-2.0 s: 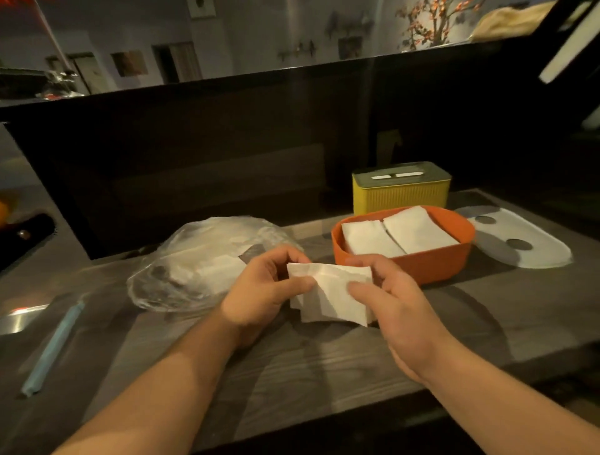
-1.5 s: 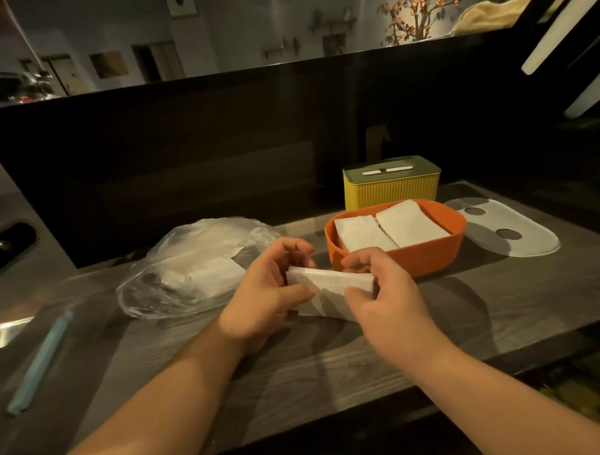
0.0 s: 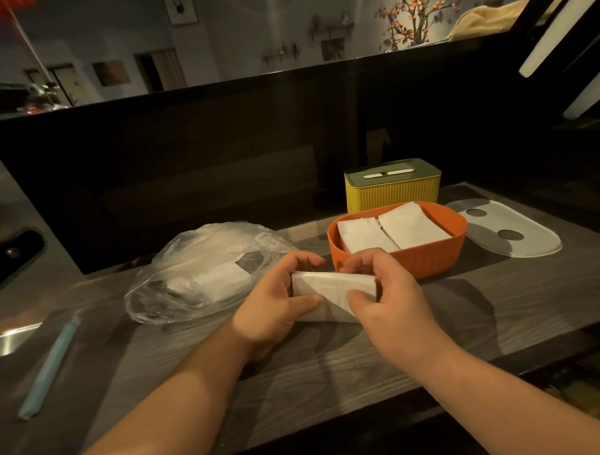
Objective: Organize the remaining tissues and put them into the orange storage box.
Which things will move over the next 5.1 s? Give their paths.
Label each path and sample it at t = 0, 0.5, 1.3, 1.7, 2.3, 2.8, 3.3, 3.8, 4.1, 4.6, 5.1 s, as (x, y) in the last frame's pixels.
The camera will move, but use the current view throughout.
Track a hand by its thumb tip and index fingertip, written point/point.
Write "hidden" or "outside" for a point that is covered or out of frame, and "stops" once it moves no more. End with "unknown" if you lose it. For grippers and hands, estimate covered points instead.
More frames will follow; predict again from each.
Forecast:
white folded tissue stack: (334, 296) (342, 311) (371, 208) (359, 231) (360, 240) (363, 235) stops
white folded tissue stack: (217, 281) (217, 281) (217, 281) (217, 281) (217, 281) (217, 281) (210, 274) (212, 279) (213, 273) (221, 250) (217, 239)
clear plastic bag: (206, 272) (206, 272) (206, 272) (206, 272) (206, 272) (205, 256) (207, 263) (207, 269) (210, 269) (220, 260) (226, 266)
left hand: (326, 302)/(329, 263) (329, 308)/(332, 260) (325, 277)/(315, 250) (311, 275)/(309, 252) (243, 281)/(251, 280) (208, 279)/(207, 247) (182, 274)/(182, 275) (176, 284)/(174, 280) (186, 266)/(190, 262) (197, 237)/(202, 225) (183, 238)/(202, 235)
right hand: (337, 293)/(342, 265) (343, 297)/(311, 281) (380, 223)/(368, 182) (376, 245)/(354, 215) (374, 247)/(342, 229) (233, 262)/(219, 238) (236, 297)/(215, 287) (223, 295)/(231, 275) (231, 286)/(238, 274) (247, 241)/(245, 248) (260, 227)/(253, 227)

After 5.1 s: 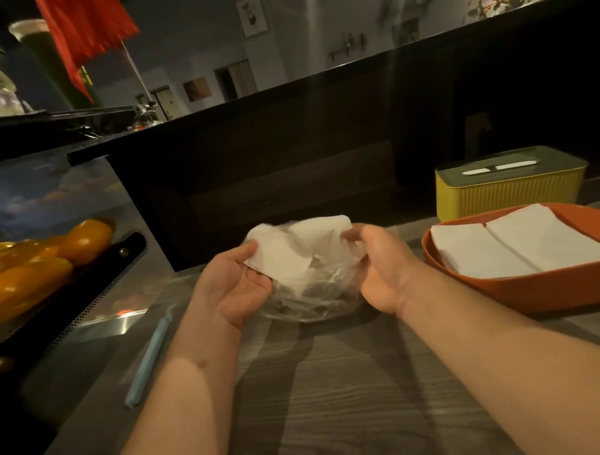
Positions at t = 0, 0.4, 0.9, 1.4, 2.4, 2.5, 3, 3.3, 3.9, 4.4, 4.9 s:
white folded tissue stack: (295, 250) (297, 262) (306, 269) (290, 262) (453, 331) (462, 332) (483, 333) (483, 333) (482, 331) (483, 331) (487, 345)
clear plastic bag: (305, 280) (281, 280) stops
left hand: (260, 245)/(277, 242) (265, 247)/(290, 245) (284, 245)/(294, 238) (259, 225)/(308, 239) (423, 329)/(425, 290) (441, 343)/(445, 302) (454, 339)/(459, 283) (453, 335)/(462, 281) (455, 332)/(461, 282) (442, 325)/(459, 284) (440, 323)/(445, 275)
right hand: (339, 235)/(331, 234) (339, 232)/(333, 226) (352, 208)/(355, 199) (297, 258)/(291, 257) (457, 324)/(462, 315) (464, 325)/(471, 307) (478, 323)/(494, 284) (474, 320)/(493, 281) (471, 321)/(486, 288) (474, 318)/(493, 286) (495, 334)/(485, 307)

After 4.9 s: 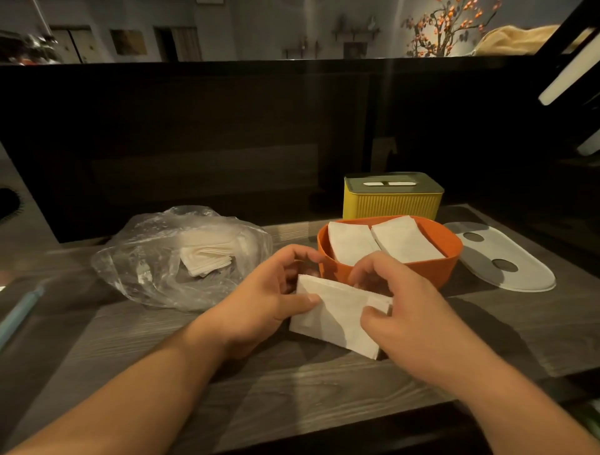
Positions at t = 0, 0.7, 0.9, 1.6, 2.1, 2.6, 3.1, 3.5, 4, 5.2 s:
white folded tissue stack: (339, 315) (407, 260) (434, 217) (398, 242) (394, 246) (398, 246) (399, 248) (394, 249) (411, 239) (411, 239)
white folded tissue stack: (206, 259) (206, 259) (206, 259) (206, 259) (206, 259) (206, 259) (206, 259) (206, 259) hidden (222, 242)
clear plastic bag: (181, 258) (181, 258) (181, 258) (181, 258) (181, 258) (181, 258) (181, 258) (181, 258) (181, 258) (219, 245)
left hand: (318, 303)/(327, 262) (381, 219)/(379, 187) (367, 235)/(376, 230) (371, 249)/(375, 253) (370, 249)/(373, 252) (369, 249)/(373, 251) (357, 256)/(346, 243) (366, 272)/(349, 250) (260, 266)/(253, 283) (213, 262)/(217, 238)
right hand: (354, 311)/(347, 288) (424, 288)/(400, 240) (445, 243)/(427, 193) (421, 252)/(393, 226) (402, 253)/(375, 254) (415, 246)/(376, 253) (413, 244)/(380, 257) (403, 250)/(383, 260) (362, 213)/(347, 218) (237, 245)/(230, 225)

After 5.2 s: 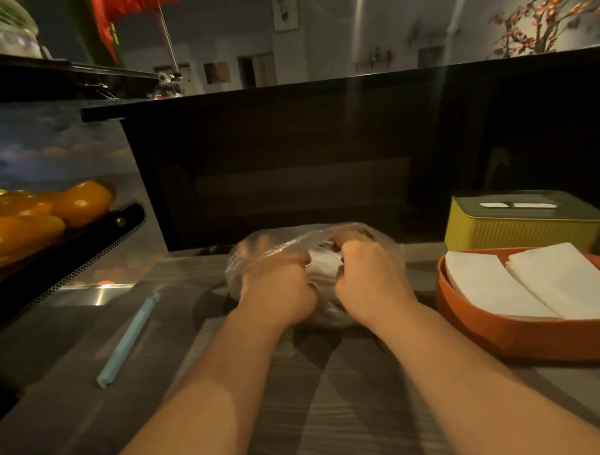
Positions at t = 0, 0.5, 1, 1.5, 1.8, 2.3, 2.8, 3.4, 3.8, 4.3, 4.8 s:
white folded tissue stack: (322, 265) (321, 264) (324, 262) (319, 256) (312, 282) (325, 350) (326, 361) (346, 300) (352, 301) (352, 300) (344, 294)
clear plastic bag: (317, 267) (322, 278) (319, 276) (315, 277) (298, 239) (284, 264) stops
left hand: (310, 285)/(311, 258) (319, 267)/(314, 272) (310, 268)/(310, 260) (286, 247)/(294, 256) (297, 262)/(306, 275) (311, 334)/(311, 340) (311, 331)/(311, 330) (329, 307)/(333, 273) (352, 321)/(353, 266) (335, 297)/(340, 264) (326, 291)/(333, 263)
right hand: (337, 269)/(330, 247) (332, 284)/(336, 267) (333, 285)/(328, 242) (337, 315)/(343, 299) (344, 285)/(336, 260) (338, 260)/(327, 287) (302, 321)/(322, 286) (357, 296)/(363, 271) (353, 295)/(363, 258) (364, 293)/(362, 265) (338, 309)/(337, 272)

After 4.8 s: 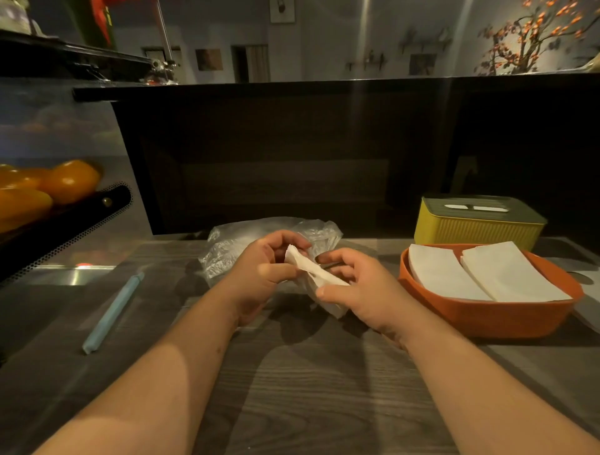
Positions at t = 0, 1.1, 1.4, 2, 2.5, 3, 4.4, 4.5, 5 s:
white folded tissue stack: (317, 277) (311, 283) (304, 288) (306, 290) (405, 263) (511, 252) (473, 266) (476, 263) (496, 277)
left hand: (302, 275)/(309, 250) (297, 267)/(310, 234) (301, 264)/(305, 226) (307, 262)/(308, 227) (375, 231)/(376, 199) (445, 273)/(468, 273) (451, 274)/(470, 274) stops
right hand: (311, 290)/(312, 258) (308, 283)/(319, 258) (304, 293)/(306, 254) (308, 300)/(302, 256) (429, 280)/(423, 219) (537, 267)/(507, 220) (488, 287)/(491, 239) (487, 285)/(493, 237) (482, 256)/(496, 257)

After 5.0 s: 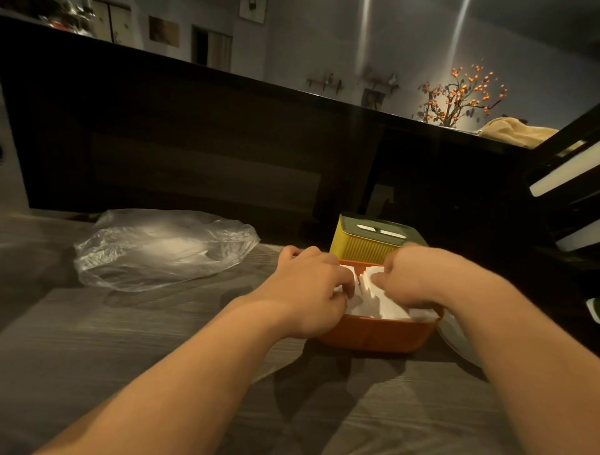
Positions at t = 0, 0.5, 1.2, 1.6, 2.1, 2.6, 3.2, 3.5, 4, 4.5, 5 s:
white folded tissue stack: (172, 251) (178, 259) (185, 269) (181, 271) (203, 240) (218, 268) (219, 266) (226, 279) (224, 283) (216, 269) (201, 251)
clear plastic bag: (163, 248) (163, 248) (174, 255) (184, 271) (122, 232) stops
left hand: (344, 288)/(359, 290) (219, 248)/(225, 256) (167, 281)/(189, 238) (168, 311)/(198, 252) (182, 256)/(186, 197) (178, 250)/(187, 203) (199, 272)/(210, 244) (215, 292)/(230, 252) (211, 287)/(228, 251) (194, 263)/(202, 234) (199, 222)/(234, 255)
right hand: (373, 275)/(386, 277) (317, 251)/(302, 249) (192, 287)/(196, 243) (189, 290)/(178, 274) (219, 240)/(205, 227) (246, 252)/(212, 244) (232, 257)/(229, 247) (242, 269)/(243, 253) (243, 269)/(241, 253) (238, 260)/(237, 254) (193, 276)/(186, 275)

